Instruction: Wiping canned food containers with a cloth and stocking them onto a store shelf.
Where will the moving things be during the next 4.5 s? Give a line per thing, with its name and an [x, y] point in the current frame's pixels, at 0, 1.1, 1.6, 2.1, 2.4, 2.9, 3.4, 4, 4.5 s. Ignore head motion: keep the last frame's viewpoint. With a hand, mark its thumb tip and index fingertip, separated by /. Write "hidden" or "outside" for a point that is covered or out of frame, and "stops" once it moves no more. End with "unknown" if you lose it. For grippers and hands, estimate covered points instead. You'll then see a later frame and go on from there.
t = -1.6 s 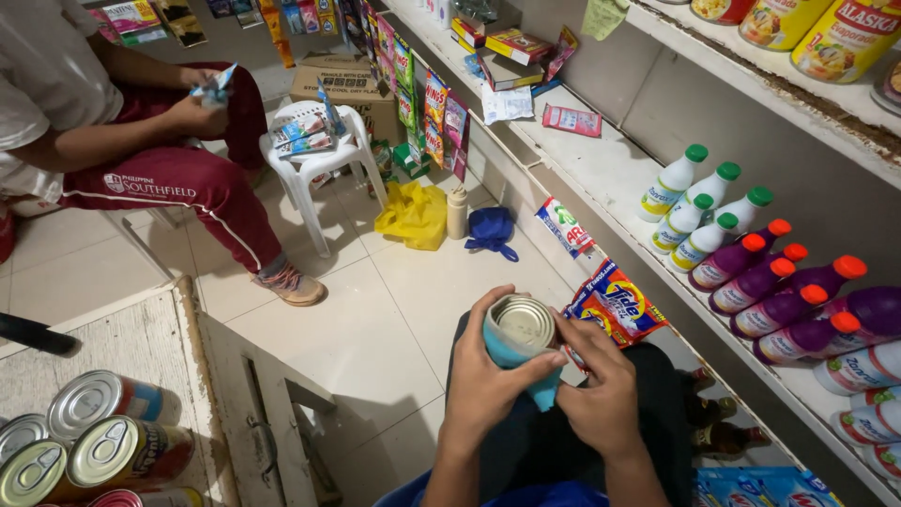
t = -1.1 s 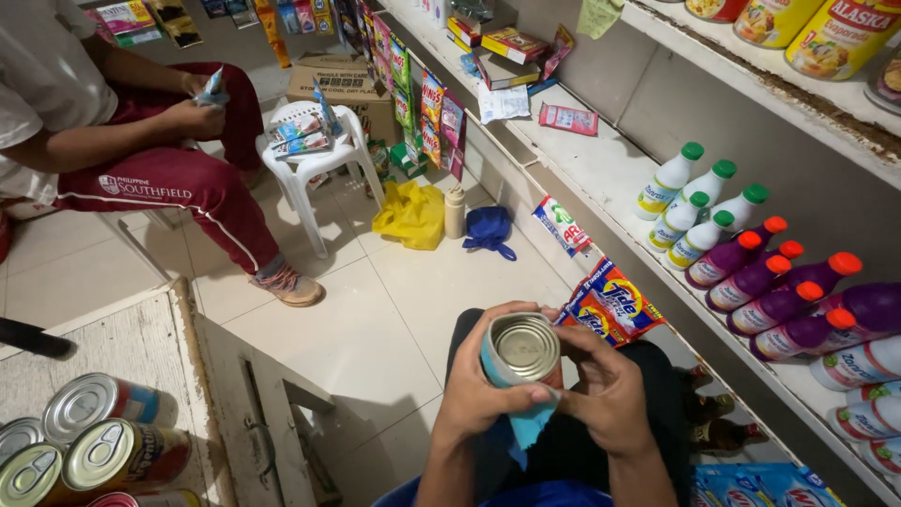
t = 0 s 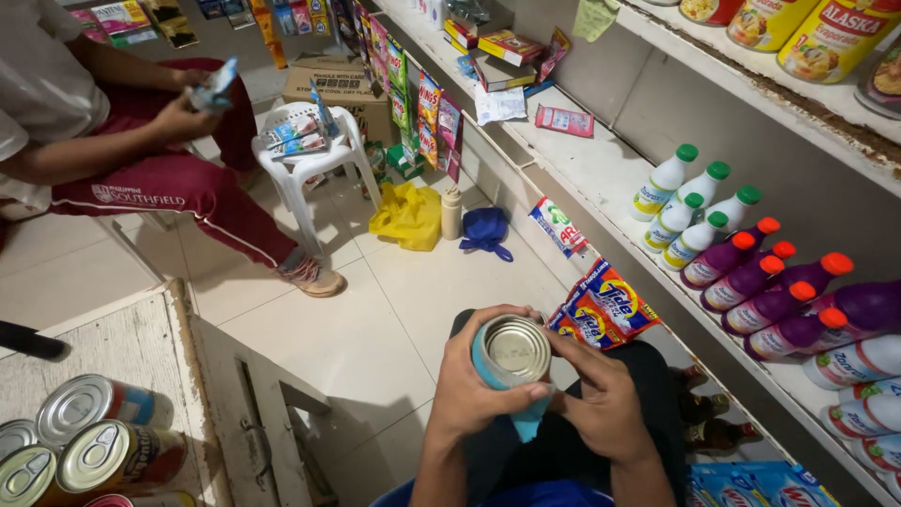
orange and yellow food can: [515, 358] [524, 358] [538, 384] [533, 370] [542, 364] [541, 350] [540, 349] [544, 357] [546, 360]
blue and grey wiping cloth: [504, 383] [510, 384] [512, 407] [506, 394] [518, 389] [526, 376] [526, 377] [526, 384] [527, 389]
left hand: [546, 395]/[525, 312] [556, 393]/[533, 309] [549, 444]/[561, 345] [547, 419]/[550, 328] [564, 404]/[526, 300] [563, 385]/[526, 296] [564, 378]/[505, 293] [570, 396]/[510, 293] [565, 403]/[511, 294]
right hand: [534, 402]/[541, 332] [543, 413]/[546, 326] [570, 446]/[552, 360] [546, 438]/[548, 344] [548, 423]/[563, 331] [546, 404]/[574, 321] [545, 405]/[569, 320] [557, 412]/[568, 329] [565, 421]/[569, 333]

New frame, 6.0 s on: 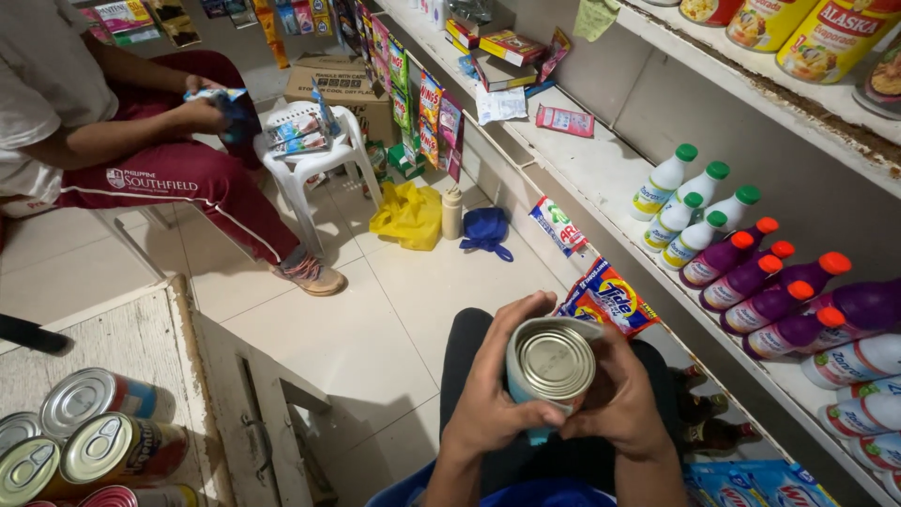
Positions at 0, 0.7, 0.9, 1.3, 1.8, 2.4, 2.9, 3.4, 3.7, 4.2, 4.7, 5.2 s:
orange and yellow food can: [552, 369] [542, 371] [539, 364] [534, 363] [537, 373] [518, 345] [527, 340] [524, 344] [530, 345] [532, 335] [530, 335] [538, 342]
blue and grey wiping cloth: [522, 389] [512, 391] [508, 384] [504, 382] [502, 386] [495, 359] [511, 361] [508, 362] [512, 363] [513, 344] [512, 344] [516, 352]
left hand: [568, 421]/[546, 297] [568, 433]/[550, 319] [562, 413]/[542, 310] [559, 404]/[539, 308] [549, 414]/[544, 317] [540, 360]/[509, 300] [551, 381]/[513, 293] [549, 371]/[517, 297] [558, 377]/[530, 307] [553, 358]/[516, 292] [551, 357]/[517, 294] [549, 365]/[528, 303]
right hand: [562, 437]/[578, 327] [568, 426]/[575, 340] [561, 418]/[565, 329] [568, 410]/[570, 351] [584, 384]/[556, 342] [524, 406]/[541, 328] [541, 385]/[552, 325] [539, 410]/[554, 328] [542, 407]/[556, 329] [543, 393]/[563, 325] [546, 393]/[563, 326] [565, 383]/[566, 328]

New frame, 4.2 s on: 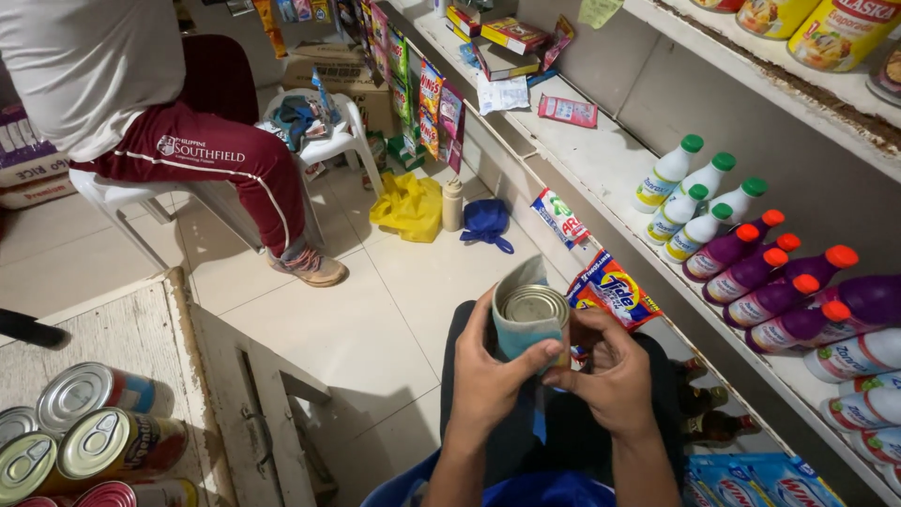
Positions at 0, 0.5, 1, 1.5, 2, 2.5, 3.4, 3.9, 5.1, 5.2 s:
orange and yellow food can: [535, 327] [533, 327] [541, 333] [545, 349] [542, 339] [545, 336] [560, 336] stops
left hand: [558, 350]/[520, 284] [556, 348]/[522, 285] [554, 357]/[533, 294] [551, 364]/[540, 304] [559, 362]/[534, 295] [552, 351]/[539, 292] [562, 353]/[552, 297] [567, 353]/[548, 291] stops
right hand: [545, 385]/[566, 318] [548, 385]/[566, 319] [568, 376]/[569, 320] [582, 368]/[556, 323] [568, 357]/[564, 309] [573, 360]/[565, 305] [552, 374]/[563, 308] [555, 374]/[573, 302] [568, 370]/[572, 308] [570, 366]/[576, 308]

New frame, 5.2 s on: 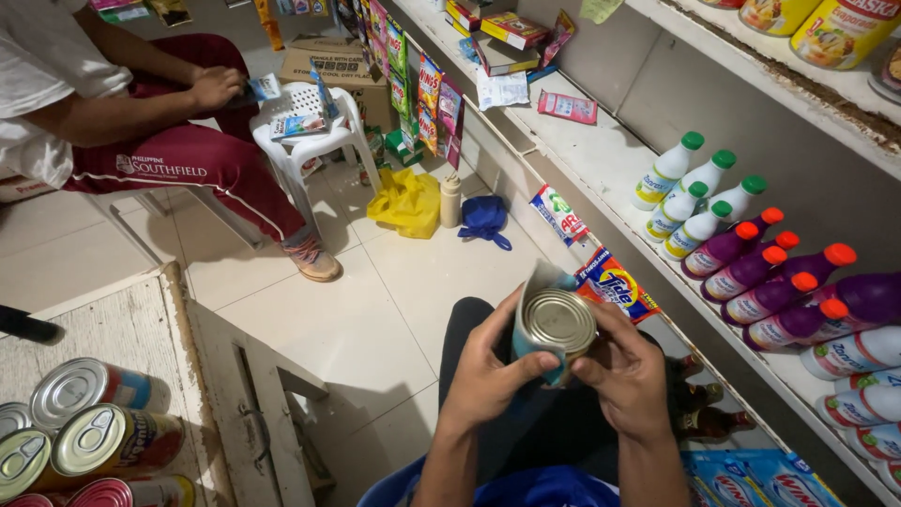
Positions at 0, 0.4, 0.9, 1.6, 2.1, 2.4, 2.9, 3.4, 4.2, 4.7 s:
orange and yellow food can: [558, 332] [560, 341] [553, 349] [547, 347] [547, 346] [540, 342] [540, 341] [539, 339] [542, 340] [547, 340]
blue and grey wiping cloth: [525, 338] [528, 337] [526, 335] [522, 335] [520, 332] [512, 328] [512, 325] [511, 323] [515, 320] [519, 322]
left hand: [557, 363]/[542, 286] [557, 364]/[544, 291] [542, 350]/[537, 286] [534, 344]/[526, 276] [530, 344]/[531, 279] [516, 338]/[519, 281] [520, 330]/[523, 277] [521, 330]/[521, 277] [525, 333]/[535, 292] [529, 334]/[542, 299]
right hand: [570, 365]/[576, 307] [590, 357]/[583, 307] [584, 353]/[572, 302] [572, 367]/[565, 313] [563, 375]/[562, 304] [556, 370]/[556, 306] [549, 370]/[554, 303] [551, 368]/[560, 308] [544, 386]/[553, 305] [545, 390]/[552, 305]

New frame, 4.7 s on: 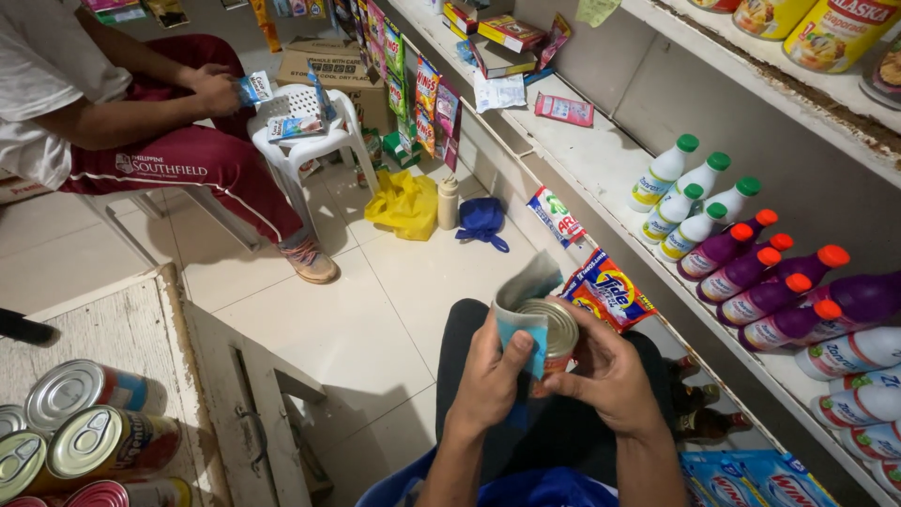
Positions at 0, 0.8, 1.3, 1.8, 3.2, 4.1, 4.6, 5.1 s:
orange and yellow food can: [545, 341] [545, 335] [566, 319] [568, 320] [563, 335] [550, 328] stops
blue and grey wiping cloth: [517, 323] [515, 318] [531, 329] [539, 327] [537, 349] [531, 342] [530, 330] [529, 334]
left hand: [527, 334]/[540, 300] [522, 329]/[535, 290] [555, 344]/[549, 293] [528, 346]/[535, 278] [565, 371]/[547, 293] [556, 351]/[535, 284] [545, 338]/[528, 280] [566, 353]/[534, 279]
right hand: [544, 391]/[550, 306] [540, 377]/[561, 300] [563, 363]/[595, 292] [566, 359]/[595, 292] [569, 373]/[585, 304] [553, 373]/[571, 297] [571, 351]/[576, 299] [572, 350]/[574, 301]

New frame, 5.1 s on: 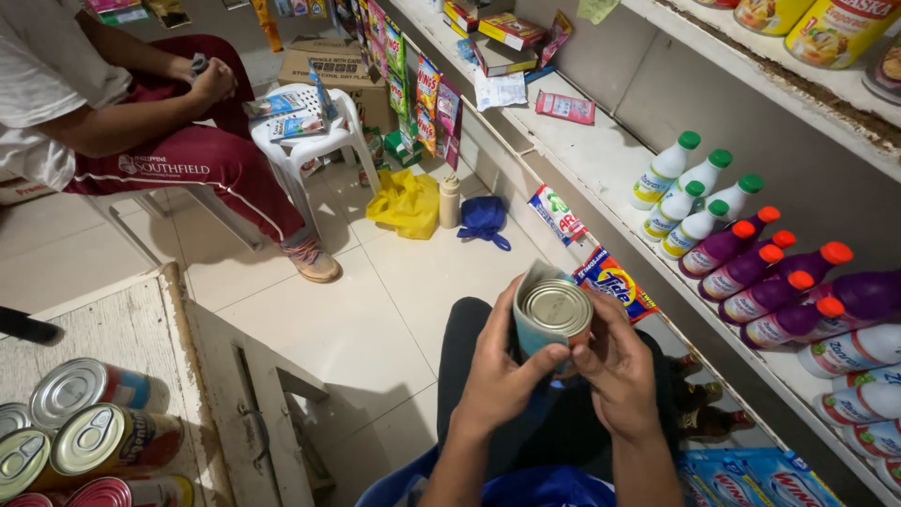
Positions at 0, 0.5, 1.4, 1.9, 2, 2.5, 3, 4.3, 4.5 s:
orange and yellow food can: [555, 325] [555, 326] [542, 330] [586, 314] [593, 311] [610, 303] [616, 303] [606, 323] [618, 318]
blue and grey wiping cloth: [529, 331] [528, 331] [510, 316] [517, 310] [519, 313] [533, 323] [540, 321] [541, 318] [545, 328]
left hand: [566, 350]/[534, 277] [560, 346]/[536, 275] [523, 329]/[527, 286] [493, 321]/[531, 300] [494, 325]/[531, 311] [507, 335]/[549, 342] [524, 345]/[559, 346] [542, 344]/[577, 338] [543, 343]/[577, 345]
right hand: [572, 348]/[574, 299] [580, 344]/[582, 297] [558, 366]/[561, 308] [613, 348]/[615, 305] [599, 355]/[627, 304] [586, 331]/[633, 295] [589, 332]/[641, 283] [579, 365]/[632, 292] [593, 358]/[645, 287]

